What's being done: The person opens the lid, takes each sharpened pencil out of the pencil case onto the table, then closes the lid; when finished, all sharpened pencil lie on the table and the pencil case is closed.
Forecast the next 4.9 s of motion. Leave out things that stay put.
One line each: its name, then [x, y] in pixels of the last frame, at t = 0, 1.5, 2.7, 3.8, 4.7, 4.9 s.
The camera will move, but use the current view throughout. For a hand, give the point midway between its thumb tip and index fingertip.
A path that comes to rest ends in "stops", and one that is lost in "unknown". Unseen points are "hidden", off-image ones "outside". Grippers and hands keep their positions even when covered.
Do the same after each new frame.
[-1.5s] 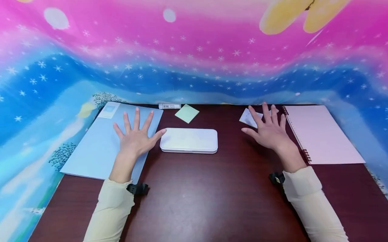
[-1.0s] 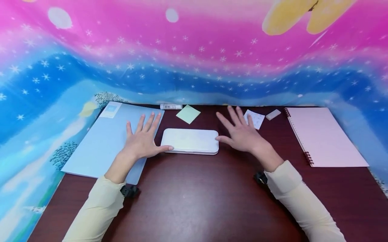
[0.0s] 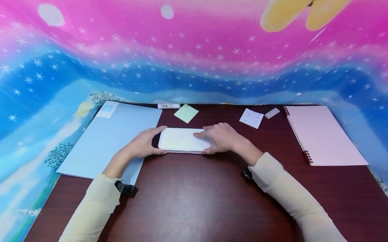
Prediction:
white pencil case lid: [187, 138] [191, 122] [191, 118] stops
teal pencil with black end: hidden hidden [188, 137] [224, 126] [253, 129] [252, 130]
right hand: [195, 144] [193, 122] [200, 139] [238, 126] [265, 129] [264, 130]

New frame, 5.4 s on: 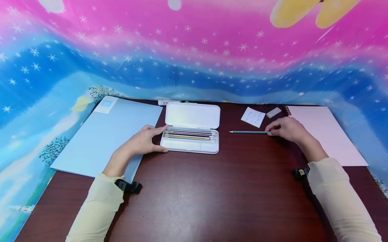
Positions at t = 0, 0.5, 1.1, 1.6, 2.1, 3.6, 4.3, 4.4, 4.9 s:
yellow pencil: hidden hidden hidden hidden hidden [207, 125] [247, 128] [251, 128] [254, 133]
right hand: [263, 132] [262, 133] [266, 133] [245, 123] [203, 135] [220, 126] [258, 129] [261, 130] [266, 134]

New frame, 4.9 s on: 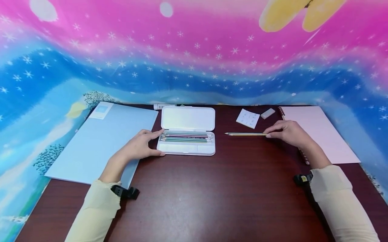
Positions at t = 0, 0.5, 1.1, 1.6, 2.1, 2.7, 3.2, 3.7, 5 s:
yellow pencil: hidden hidden hidden hidden hidden [185, 139] [187, 137] [218, 131] [249, 136]
right hand: [261, 134] [258, 135] [258, 136] [258, 135] [229, 130] [199, 143] [204, 138] [232, 132] [263, 137]

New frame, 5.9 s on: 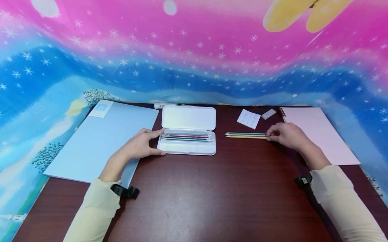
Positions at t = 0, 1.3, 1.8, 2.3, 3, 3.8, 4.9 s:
teal pencil with white eraser: hidden [187, 139] [190, 135] [216, 131] [240, 130] [249, 139] [251, 140]
right hand: [264, 138] [203, 143] [207, 135] [232, 131] [255, 130] [264, 138] [265, 138]

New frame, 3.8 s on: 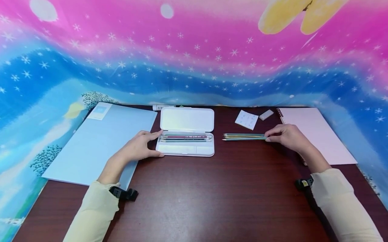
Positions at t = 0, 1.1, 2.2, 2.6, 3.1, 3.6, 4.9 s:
teal pencil with white eraser: hidden hidden [186, 141] [186, 141] [199, 137] [230, 132] [249, 142]
right hand: [261, 138] [263, 139] [201, 143] [202, 144] [215, 135] [245, 132] [263, 141]

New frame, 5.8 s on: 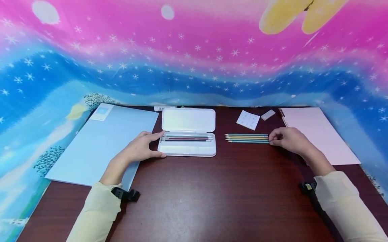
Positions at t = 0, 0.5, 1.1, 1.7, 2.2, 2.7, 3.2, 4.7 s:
dark blue striped pencil: hidden hidden [187, 140] [187, 141] [190, 140] [206, 132] [238, 131] [250, 143]
right hand: [266, 141] [218, 134] [200, 141] [200, 141] [202, 139] [222, 131] [254, 133] [267, 143]

